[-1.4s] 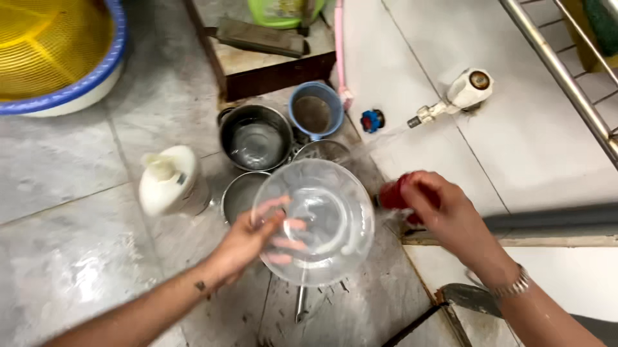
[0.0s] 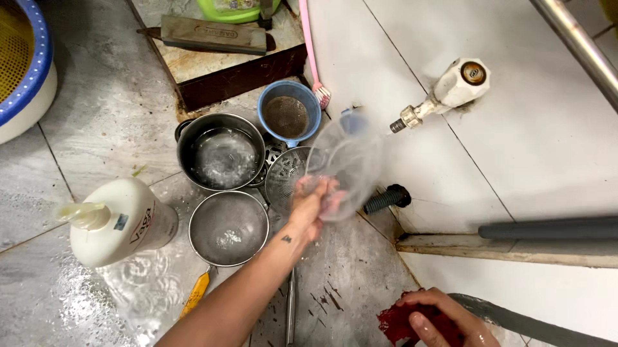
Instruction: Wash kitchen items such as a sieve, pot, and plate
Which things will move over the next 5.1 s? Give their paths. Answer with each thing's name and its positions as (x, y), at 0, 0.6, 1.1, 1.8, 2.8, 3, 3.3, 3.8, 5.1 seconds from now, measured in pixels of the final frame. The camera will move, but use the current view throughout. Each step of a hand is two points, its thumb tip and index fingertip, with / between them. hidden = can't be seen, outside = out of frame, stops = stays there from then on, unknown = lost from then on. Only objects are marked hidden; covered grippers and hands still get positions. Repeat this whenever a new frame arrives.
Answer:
clear plastic bowl: (343, 166) (348, 202) (304, 252) (259, 256) (238, 243) (275, 256) (262, 289) (247, 242) (258, 251)
red scrubbing cloth: (410, 324) (415, 314) (408, 272) (265, 226) (268, 225) (228, 239) (272, 238) (310, 246) (323, 240)
left hand: (328, 181)/(326, 174) (373, 225)/(396, 251) (272, 235)/(265, 207) (212, 251)/(226, 220) (192, 253)/(201, 217) (214, 258)/(240, 244) (255, 264)/(256, 236) (225, 254)/(227, 237) (233, 251)/(236, 222)
right hand: (412, 314)/(401, 305) (412, 304)/(400, 300) (416, 237)/(403, 261) (285, 243)/(257, 216) (249, 257)/(270, 207) (225, 275)/(232, 225) (269, 268)/(252, 223) (289, 235)/(300, 233) (294, 240)/(307, 236)

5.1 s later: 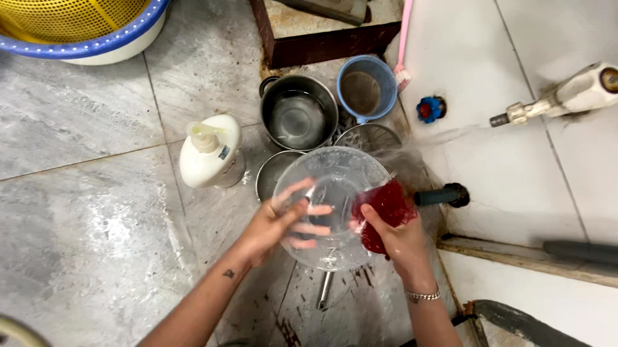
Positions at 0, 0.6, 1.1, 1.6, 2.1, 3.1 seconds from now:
clear plastic bowl: (334, 207) (344, 207) (357, 230) (325, 193) (247, 247) (197, 235)
red scrubbing cloth: (386, 214) (321, 197) (345, 189) (359, 203) (387, 232) (440, 233)
mesh sieve with yellow handle: (281, 177) (281, 177) (281, 177) (281, 177) (281, 177) (348, 160)
left hand: (306, 203)/(307, 179) (291, 200)/(312, 185) (314, 219)/(319, 194) (297, 182)/(293, 167) (218, 261)/(224, 250) (314, 220)/(311, 215)
right hand: (360, 208)/(369, 207) (305, 224)/(296, 185) (317, 203)/(320, 161) (355, 201)/(363, 186) (393, 212)/(386, 215) (443, 219)/(442, 207)

